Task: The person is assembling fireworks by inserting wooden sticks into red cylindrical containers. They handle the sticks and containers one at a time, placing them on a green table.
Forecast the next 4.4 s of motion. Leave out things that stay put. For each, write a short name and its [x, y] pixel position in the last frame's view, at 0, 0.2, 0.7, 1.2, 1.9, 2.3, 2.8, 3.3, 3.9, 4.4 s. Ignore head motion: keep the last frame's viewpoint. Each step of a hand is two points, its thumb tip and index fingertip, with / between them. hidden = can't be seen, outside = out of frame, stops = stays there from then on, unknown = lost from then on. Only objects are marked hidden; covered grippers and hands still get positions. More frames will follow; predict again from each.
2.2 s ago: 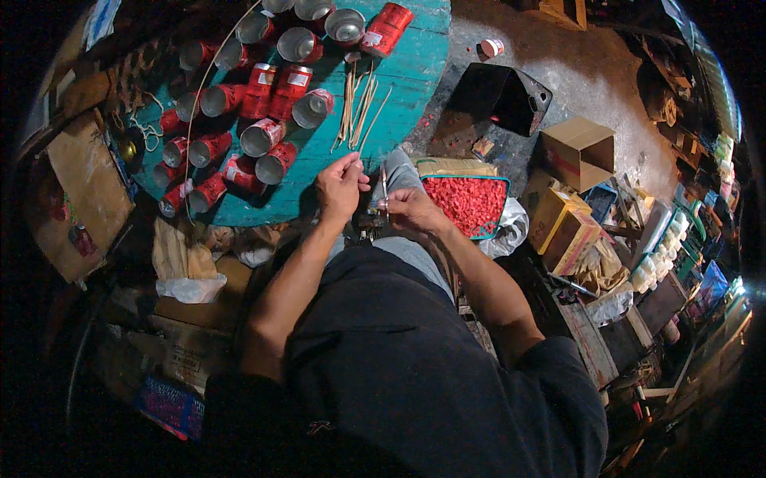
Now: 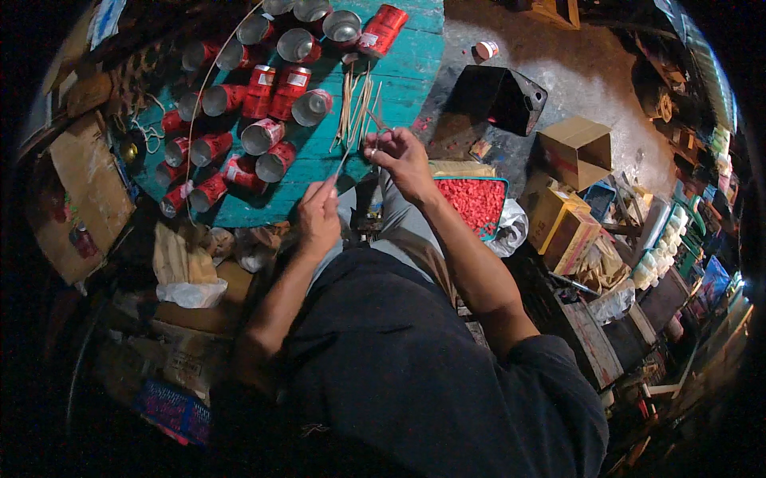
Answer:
small metal scissors: [382, 127] [398, 123] [391, 178] [370, 173] [368, 172] [367, 173] [361, 178] [408, 85] [378, 178] [367, 179]
shorter stiff tan cord: [340, 167] [376, 159] [365, 144] [365, 144] [365, 142] [362, 144] [347, 152] [375, 148] [362, 154] [363, 152]
left hand: [335, 192]/[336, 181] [366, 176]/[368, 165] [362, 158]/[363, 150] [362, 161]/[364, 148] [361, 162]/[364, 146] [357, 164]/[360, 148] [351, 171]/[349, 151] [358, 176]/[357, 169] [359, 164]/[359, 159] [359, 163]/[359, 156]
right hand: [369, 151]/[381, 139] [384, 143]/[397, 131] [387, 178]/[394, 188] [366, 186]/[375, 195] [362, 187]/[373, 197] [362, 186]/[371, 195] [359, 192]/[367, 198] [402, 111]/[411, 97] [372, 194]/[382, 204] [362, 192]/[374, 204]

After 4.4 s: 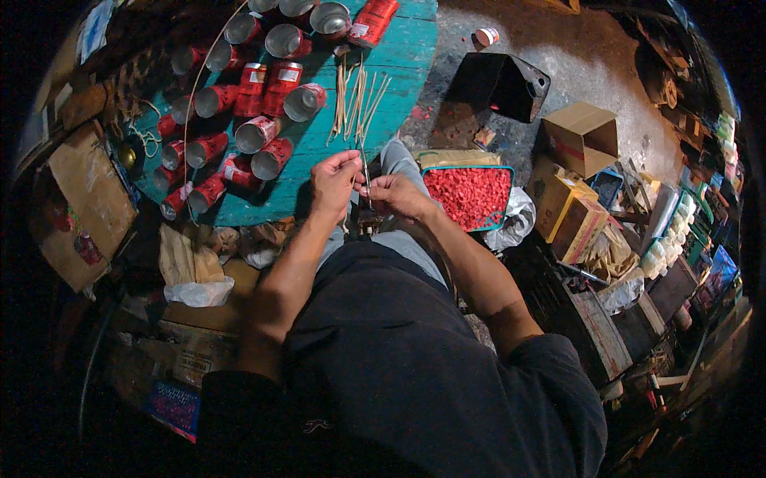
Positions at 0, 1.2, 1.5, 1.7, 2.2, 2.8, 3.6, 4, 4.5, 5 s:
small metal scissors: [366, 176] [363, 175] [375, 180] [403, 164] [446, 135] [411, 145] [445, 120] [422, 108] [424, 22] [456, 92]
shorter stiff tan cord: [361, 148] [356, 148] [354, 154] [368, 116] [420, 162] [413, 91] [375, 76] stops
long stiff tan cord: [202, 68] [202, 68] [202, 68] [202, 68] [202, 68] [202, 68] [224, 38] [226, 27] [341, 174] [361, 204]
left hand: [358, 160]/[358, 152] [355, 159]/[356, 145] [352, 159]/[347, 148] [366, 134]/[359, 122] [399, 167]/[408, 154] [400, 119]/[393, 124] [191, 103]/[179, 102] [189, 93]/[183, 91] [273, 292]/[272, 289] [280, 311]/[275, 297]
right hand: [361, 190]/[374, 201] [357, 188]/[370, 200] [370, 187]/[377, 194] [396, 174]/[398, 172] [434, 160]/[442, 144] [401, 162]/[406, 156] [436, 136]/[440, 130] [413, 116]/[417, 112] [404, 30]/[398, 33] [438, 99]/[444, 100]

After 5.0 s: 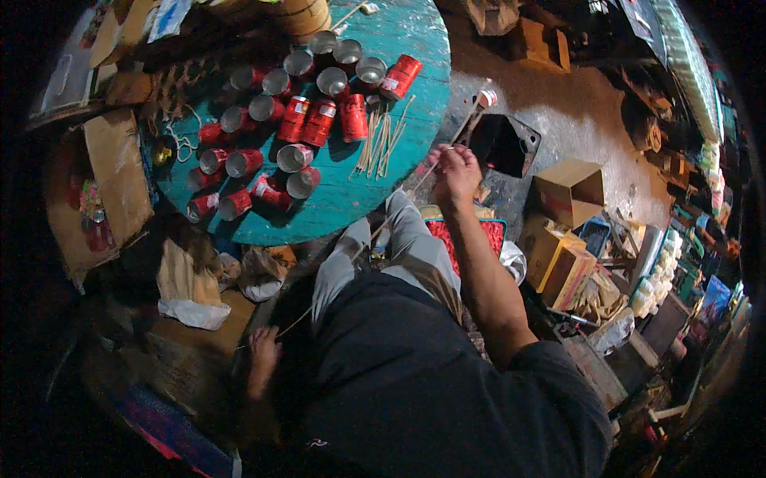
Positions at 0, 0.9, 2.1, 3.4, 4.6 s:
small metal scissors: [461, 143] [412, 165] [384, 206] [377, 207] [398, 216]
long stiff tan cord: [373, 237] [384, 202] [383, 178] [365, 183] [386, 182]
left hand: [279, 337]/[277, 322] [378, 215]/[377, 208] [379, 191]/[379, 184] [366, 197]/[364, 185] [385, 192]/[384, 188]
right hand: [446, 149]/[451, 150] [393, 179]/[403, 176] [378, 221]/[386, 234] [373, 220]/[379, 222] [395, 232]/[402, 239]

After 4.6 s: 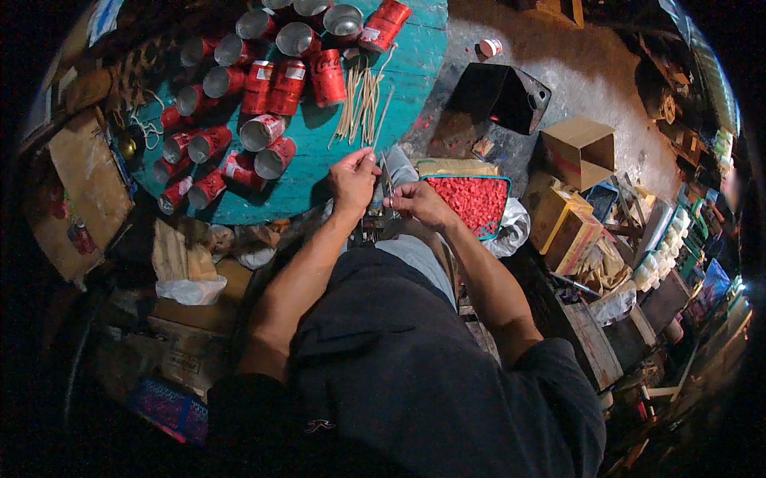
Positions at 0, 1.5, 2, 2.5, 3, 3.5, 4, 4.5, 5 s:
small metal scissors: [389, 183] [372, 176] [371, 175] [373, 177] [401, 130] [412, 157] [384, 176] [379, 174] [376, 174]
long stiff tan cord: [375, 145] [371, 145] [372, 145] [373, 149] [383, 165] [379, 141] [378, 144] stops
left hand: [374, 156]/[372, 151] [367, 157]/[368, 147] [367, 157]/[370, 147] [365, 162]/[369, 152] [376, 177]/[376, 170] [378, 153]/[376, 147] [375, 153]/[374, 148] stops
right hand: [386, 202]/[394, 209] [367, 189]/[378, 199] [366, 190]/[375, 200] [365, 192]/[376, 204] [391, 151]/[401, 136] [405, 162]/[411, 168] [378, 195]/[389, 203] [374, 191]/[381, 200] [373, 194]/[381, 203]

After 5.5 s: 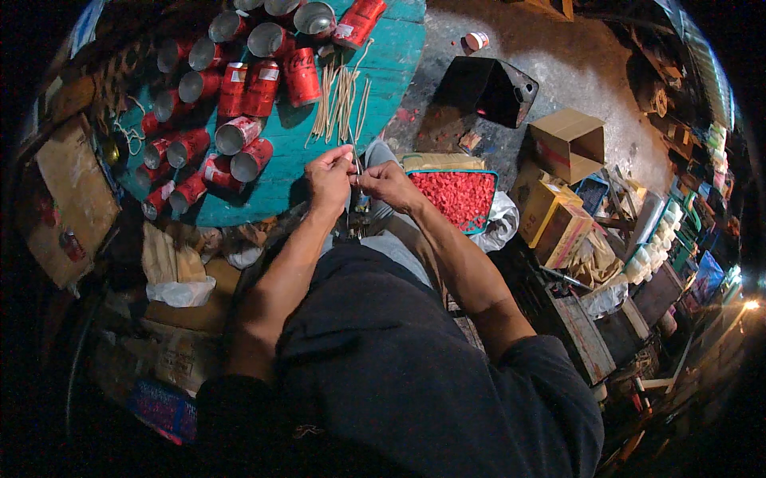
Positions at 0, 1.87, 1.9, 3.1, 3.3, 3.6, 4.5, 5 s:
small metal scissors: [358, 166] [407, 63] [413, 68] [347, 171] [346, 170] [346, 169] [379, 100] [381, 132]
left hand: [348, 154]/[350, 147] [343, 165]/[340, 155] [344, 161]/[341, 153] [340, 153]/[339, 145] [340, 152]/[341, 144] [342, 154]/[342, 146] [330, 185]/[333, 179] [334, 158]/[335, 153]
right hand: [352, 184]/[367, 195] [385, 93]/[395, 82] [389, 97]/[398, 90] [342, 186]/[354, 197] [341, 183]/[356, 194] [341, 184]/[358, 193] [375, 123]/[385, 109] [366, 146]/[371, 145]

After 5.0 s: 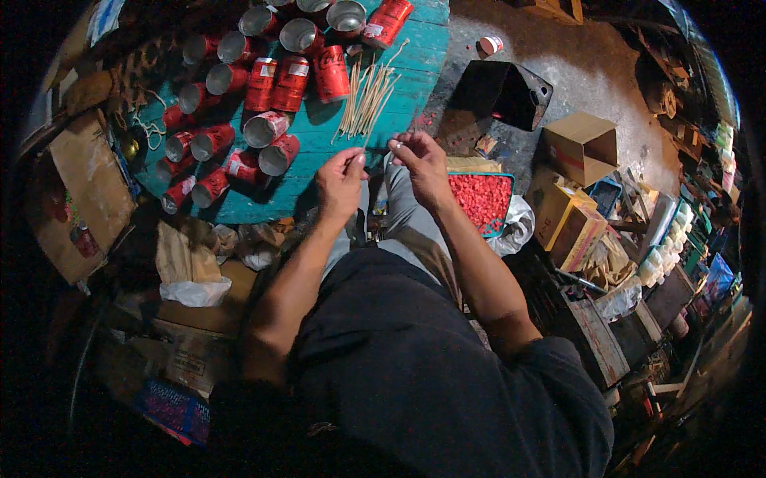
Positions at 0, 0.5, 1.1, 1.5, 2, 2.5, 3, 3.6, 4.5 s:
small metal scissors: [407, 131] [390, 172] [371, 166] [370, 168] [371, 164] [399, 112] [411, 115] [394, 181] [374, 174]
long stiff tan cord: [375, 159] [371, 137] [371, 136] [369, 139] [361, 152] [357, 173] [377, 155] [368, 142] [371, 142]
left hand: [360, 157]/[360, 152] [368, 147]/[367, 140] [365, 150]/[367, 142] [365, 154]/[369, 143] [358, 163]/[358, 152] [342, 195]/[343, 190] [366, 171]/[366, 167] [367, 154]/[366, 148] [367, 164]/[367, 143]
right hand: [393, 145]/[397, 144] [385, 190]/[396, 200] [368, 179]/[377, 191] [366, 183]/[377, 196] [372, 187]/[376, 181] [389, 140]/[402, 128] [392, 134]/[410, 123] [388, 193]/[398, 204] [371, 188]/[384, 200]

